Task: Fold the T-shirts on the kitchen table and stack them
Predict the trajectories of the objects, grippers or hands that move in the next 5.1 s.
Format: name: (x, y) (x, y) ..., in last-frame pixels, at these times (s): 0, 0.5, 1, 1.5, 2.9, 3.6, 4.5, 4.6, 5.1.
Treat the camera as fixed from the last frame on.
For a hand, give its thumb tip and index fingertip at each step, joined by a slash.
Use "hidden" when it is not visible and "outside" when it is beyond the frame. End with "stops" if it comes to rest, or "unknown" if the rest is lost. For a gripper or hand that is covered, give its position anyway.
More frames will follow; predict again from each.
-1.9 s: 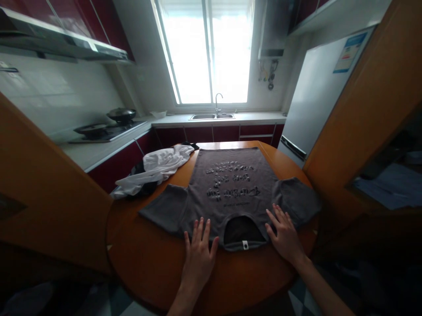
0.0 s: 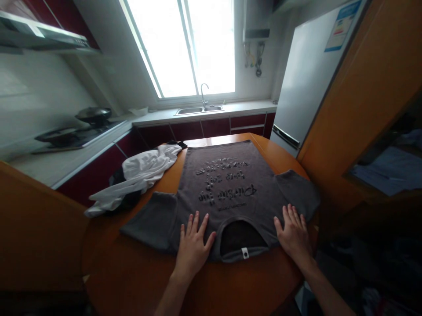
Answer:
left hand: (211, 232)/(208, 215) (215, 235)/(211, 219) (224, 247)/(225, 228) (232, 265)/(235, 259) (228, 220)/(229, 204) (231, 200)/(233, 189) (231, 201)/(235, 194) stops
right hand: (277, 219)/(285, 208) (279, 219)/(283, 208) (279, 219)/(283, 208) (284, 219)/(281, 208) (267, 229)/(260, 214) (267, 228)/(260, 213) (326, 190)/(318, 192) (326, 187)/(318, 191) (290, 188)/(285, 180)

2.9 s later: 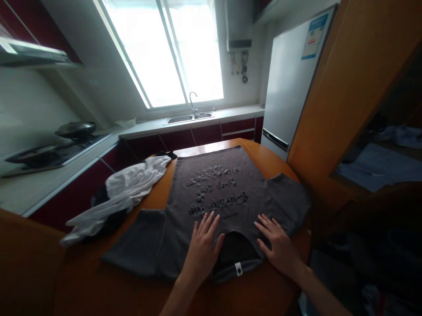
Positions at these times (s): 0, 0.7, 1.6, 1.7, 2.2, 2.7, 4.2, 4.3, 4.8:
left hand: (220, 234)/(221, 217) (222, 211)/(224, 199) (223, 212)/(227, 205) (223, 212)/(227, 205) (222, 212)/(227, 207) (222, 213)/(227, 208) (221, 213)/(227, 209) (221, 213)/(227, 209) (241, 194)/(244, 189)
right hand: (261, 239)/(253, 223) (261, 239)/(253, 222) (316, 191)/(309, 194) (315, 189)/(308, 193) (280, 194)/(274, 186) (284, 194)/(275, 191) (270, 185)/(271, 178) (277, 183)/(278, 176) (287, 188)/(284, 182)

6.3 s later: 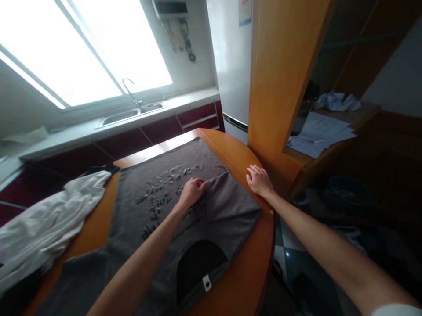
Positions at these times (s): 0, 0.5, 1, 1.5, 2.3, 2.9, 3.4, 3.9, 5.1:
left hand: (205, 183)/(204, 182) (215, 176)/(214, 173) (226, 171)/(229, 170) (240, 184)/(237, 174) (228, 179)/(226, 170) (195, 190)/(190, 178) (88, 312)/(86, 291) outside (106, 252)/(111, 240)
right hand: (247, 174)/(247, 168) (247, 175)/(247, 168) (247, 175)/(247, 168) (249, 173)/(246, 167) (239, 208)/(238, 191) (241, 208)/(239, 192) (212, 204)/(212, 189) (185, 203)/(190, 192) (141, 263)/(149, 248)

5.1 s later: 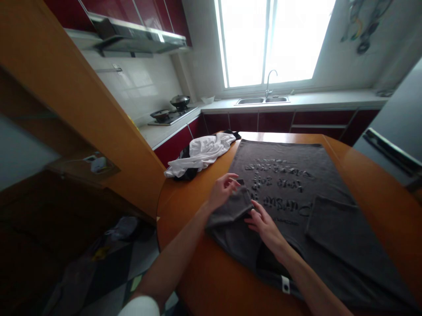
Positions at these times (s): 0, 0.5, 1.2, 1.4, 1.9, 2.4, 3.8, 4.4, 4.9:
left hand: (236, 184)/(238, 179) (223, 183)/(228, 179) (234, 192)/(237, 183) (224, 183)/(227, 179) (230, 186)/(234, 178) (238, 203)/(242, 191) (245, 199)/(248, 197) (241, 194)/(242, 183) (244, 195)/(244, 184)
right hand: (251, 209)/(249, 202) (254, 209)/(248, 203) (254, 215)/(251, 213) (255, 215)/(251, 215) (251, 223)/(249, 232) (244, 235)/(246, 243) (261, 214)/(256, 210) (254, 219)/(251, 214) (326, 198)/(317, 190)

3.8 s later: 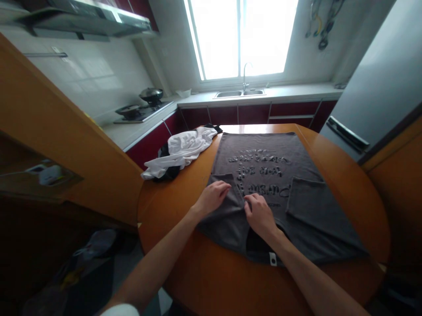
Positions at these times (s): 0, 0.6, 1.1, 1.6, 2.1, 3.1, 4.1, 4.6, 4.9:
left hand: (230, 190)/(233, 189) (227, 187)/(227, 176) (229, 187)/(229, 177) (226, 186)/(225, 177) (235, 191)/(234, 179) (229, 193)/(231, 181) (216, 207)/(217, 199) (217, 199)/(222, 192) (217, 202)/(223, 191)
right hand: (247, 202)/(242, 200) (240, 208)/(238, 204) (300, 179)/(293, 173) (296, 181)/(289, 176) (281, 184)/(275, 181) (236, 213)/(232, 205) (245, 204)/(241, 204) (248, 206)/(239, 200) (230, 222)/(230, 203)

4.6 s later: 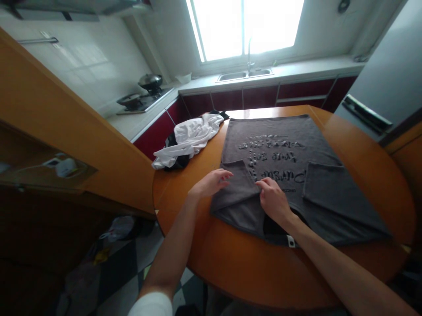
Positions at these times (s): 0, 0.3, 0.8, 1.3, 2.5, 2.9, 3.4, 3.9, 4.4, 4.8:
left hand: (230, 186)/(234, 179) (231, 189)/(236, 178) (227, 191)/(230, 178) (239, 214)/(244, 197) (260, 210)/(265, 192) (247, 227)/(254, 219) (214, 219)/(220, 218) (209, 210)/(224, 209) (213, 214)/(224, 211) (213, 215)/(224, 214)
right hand: (262, 191)/(253, 186) (244, 207)/(243, 189) (246, 204)/(243, 187) (313, 209)/(304, 191) (298, 207)/(299, 189) (327, 222)/(318, 212) (362, 238)/(353, 230) (386, 235)/(362, 219) (381, 238)/(360, 227) (384, 240)/(361, 231)

